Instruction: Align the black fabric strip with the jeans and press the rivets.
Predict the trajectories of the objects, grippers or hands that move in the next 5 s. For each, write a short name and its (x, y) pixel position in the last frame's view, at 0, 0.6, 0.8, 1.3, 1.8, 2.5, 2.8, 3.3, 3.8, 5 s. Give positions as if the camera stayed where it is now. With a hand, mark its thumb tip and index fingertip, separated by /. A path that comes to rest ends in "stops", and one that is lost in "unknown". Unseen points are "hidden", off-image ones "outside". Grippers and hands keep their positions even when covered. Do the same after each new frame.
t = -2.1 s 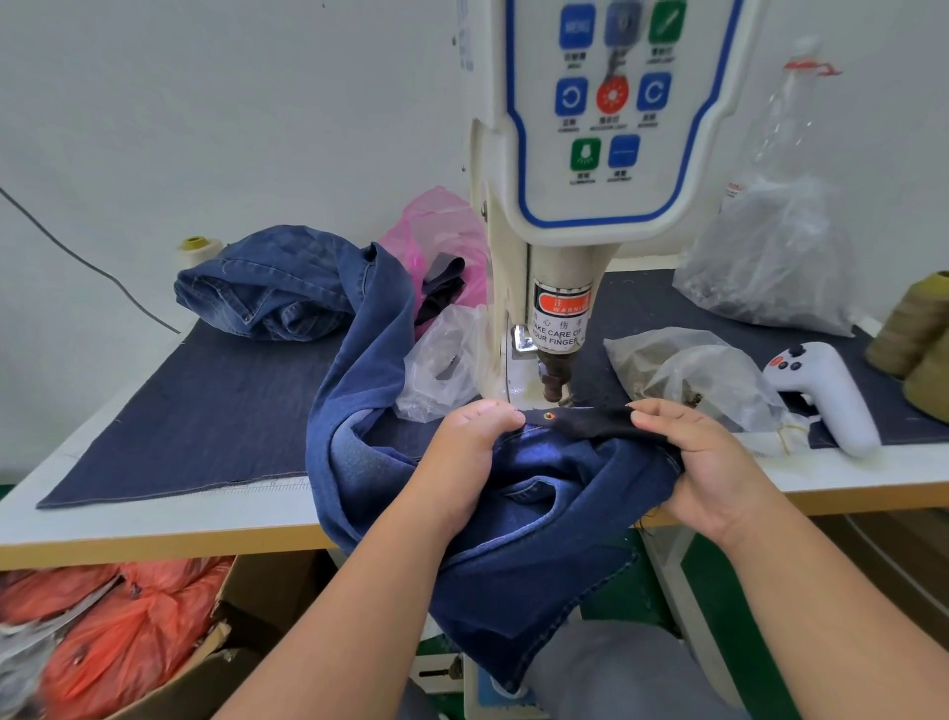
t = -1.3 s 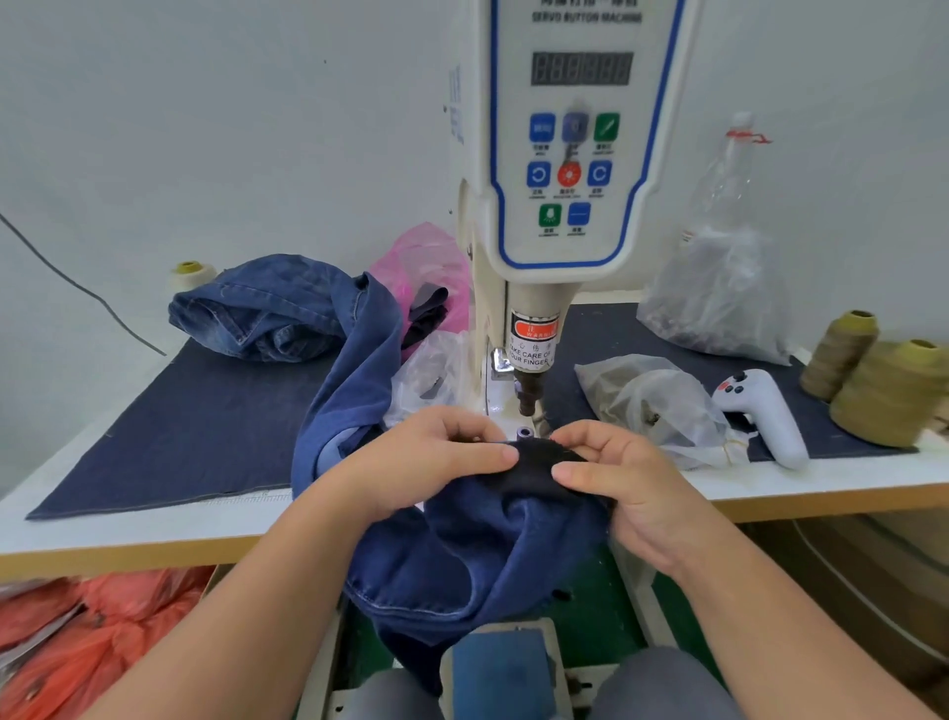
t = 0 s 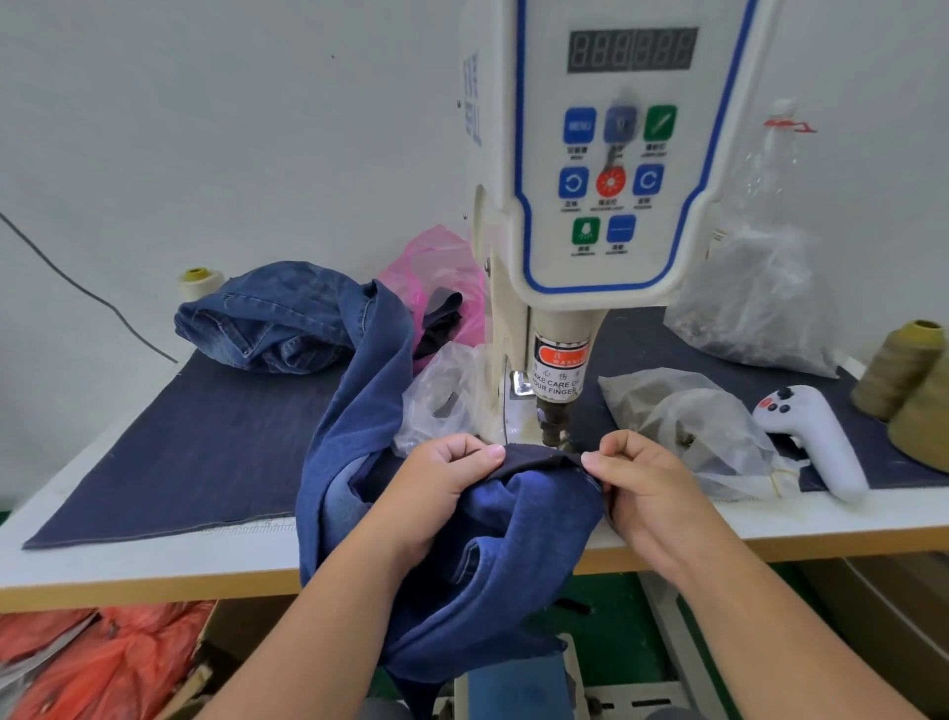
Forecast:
black fabric strip: (534, 459) (535, 465) (535, 465) (544, 482) (540, 477) stops
left hand: (509, 448)/(503, 475) (529, 478)/(504, 482) (524, 473)/(494, 466) (540, 522)/(535, 501) (525, 480)/(520, 470) (510, 461)/(501, 477) stops

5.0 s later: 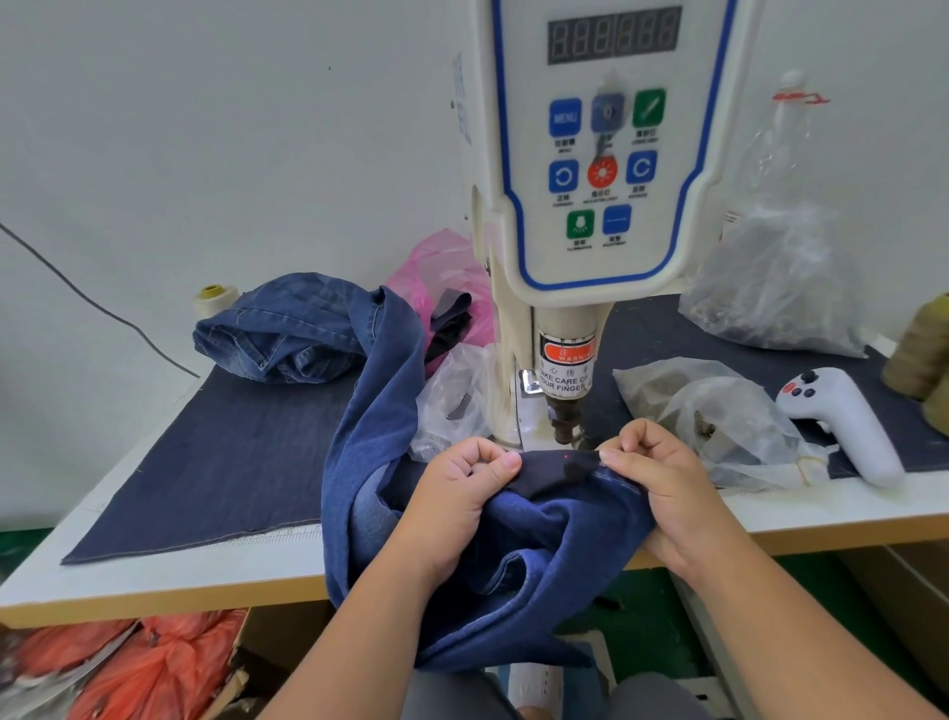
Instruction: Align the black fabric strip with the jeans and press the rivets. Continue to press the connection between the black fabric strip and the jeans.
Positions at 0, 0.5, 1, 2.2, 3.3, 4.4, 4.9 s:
black fabric strip: (555, 471) (560, 482) (579, 642) hidden hidden hidden hidden
small metal rivet cap: hidden hidden hidden hidden (592, 432) (574, 441) (577, 447)
left hand: (518, 457)/(515, 474) (537, 470)/(516, 480) (548, 619)/(533, 601) (444, 417)/(445, 423) (426, 415)/(433, 422) (541, 460)/(552, 436) (559, 495)/(573, 443)
right hand: (596, 458)/(626, 458) (612, 479)/(628, 465) (669, 500)/(652, 497) (710, 450)/(715, 459) (584, 441)/(582, 445) (564, 451)/(567, 460) (572, 457)/(572, 462)

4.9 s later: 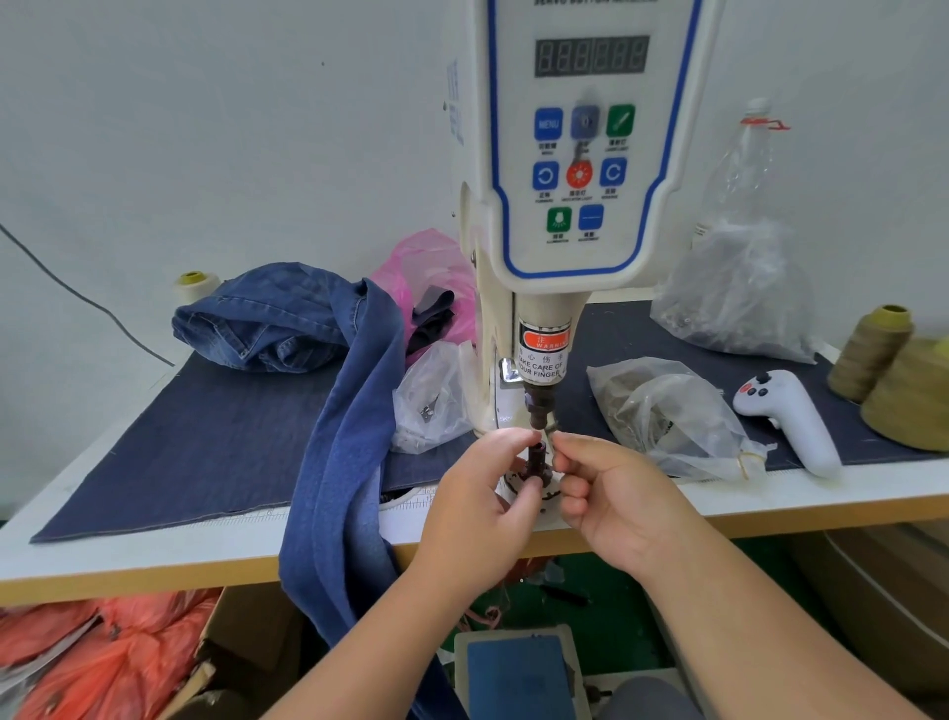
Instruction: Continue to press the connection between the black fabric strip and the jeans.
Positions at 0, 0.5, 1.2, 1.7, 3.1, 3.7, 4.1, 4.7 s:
left hand: (533, 477)/(547, 429) (540, 496)/(551, 438) (530, 483)/(550, 444) (523, 479)/(544, 444) (482, 462)/(493, 458) (483, 464)/(494, 463) (482, 462)/(493, 459) (371, 531)/(392, 537)
right hand: (545, 443)/(545, 448) (550, 451)/(551, 458) (547, 451)/(548, 456) (548, 449)/(546, 452) (536, 434)/(537, 438) (539, 439)/(526, 432) (547, 448)/(525, 428) (516, 486)/(509, 487)

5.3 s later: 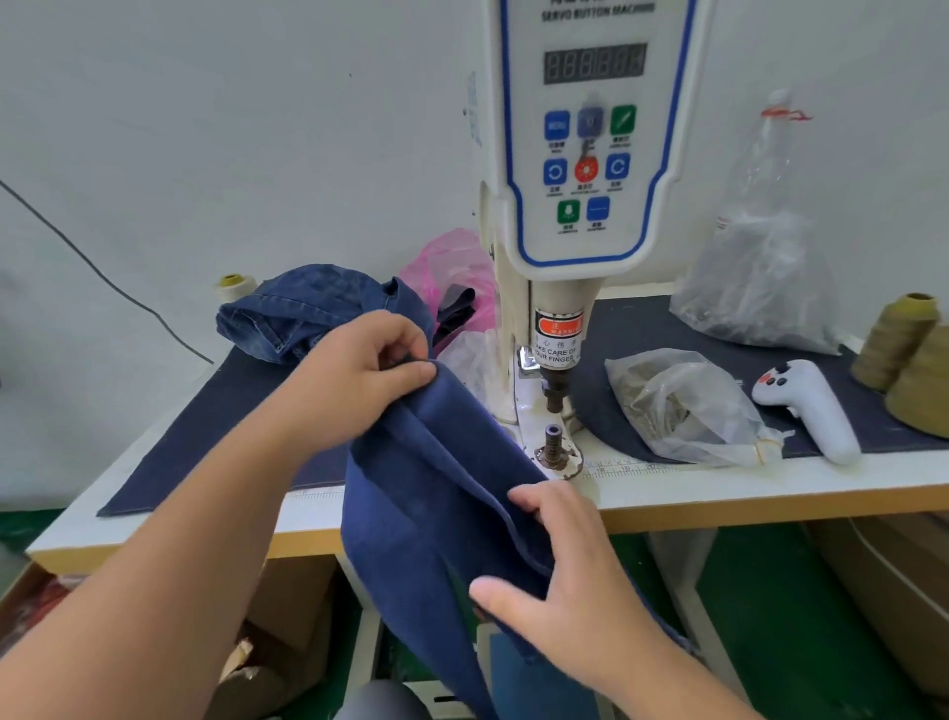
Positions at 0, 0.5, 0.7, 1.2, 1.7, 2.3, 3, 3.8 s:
blue denim jeans: (415, 460) (381, 431) (392, 453) (389, 416) (388, 398) (383, 402) (384, 402) (374, 409)
black fabric strip: hidden (676, 684) (771, 675) (604, 629) (633, 468) (612, 522) (593, 465) (615, 459)
left hand: (429, 366)/(423, 369) (567, 501)/(556, 461) (567, 476)/(570, 459) (508, 466)/(530, 382) (530, 416)/(525, 411) (510, 391)/(507, 388) (515, 390)/(510, 380) (500, 386)/(490, 377)
right hand: (479, 585)/(501, 512) (586, 491)/(570, 499) (583, 465)/(587, 471) (586, 472)/(582, 464) (608, 473)/(618, 481) (608, 466)/(602, 438) (607, 469)/(625, 456) (634, 461)/(630, 489)

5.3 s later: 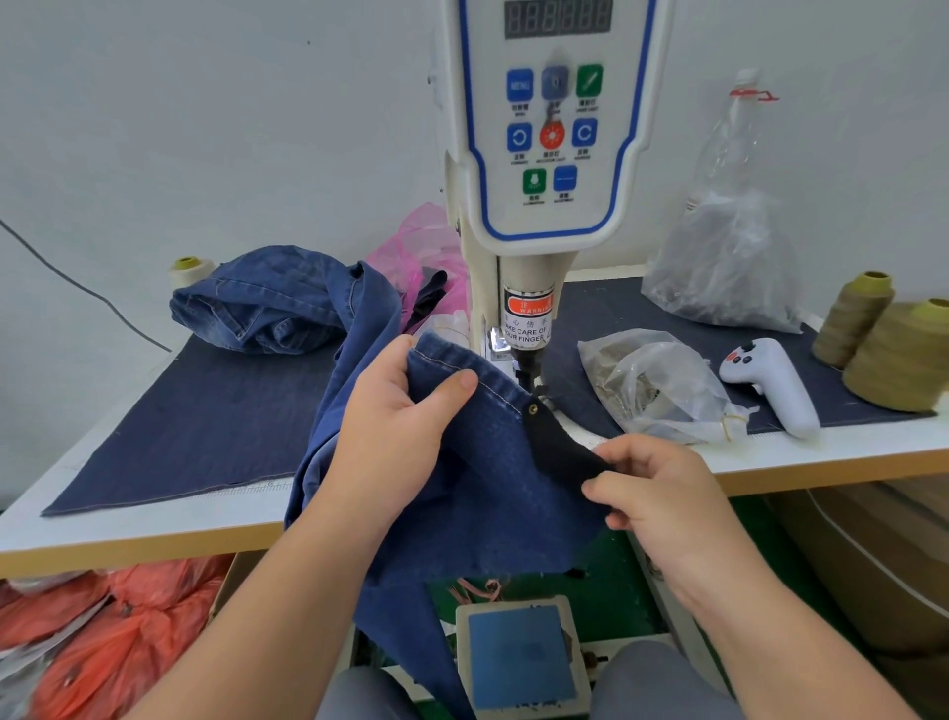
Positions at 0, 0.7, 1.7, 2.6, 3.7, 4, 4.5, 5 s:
blue denim jeans: (335, 401) (333, 406) (351, 420) (347, 409) stops
black fabric strip: (560, 450) (556, 476) (564, 454) (518, 417) (513, 424) stops
left hand: (467, 374)/(461, 368) (475, 382)/(470, 374) (550, 423)/(515, 433) (489, 402)/(482, 421) (484, 414)/(490, 426) stops
right hand: (581, 486)/(575, 470) (563, 479)/(569, 444) (558, 450)/(561, 453) (549, 406)/(558, 385) (556, 417)/(578, 416) stops

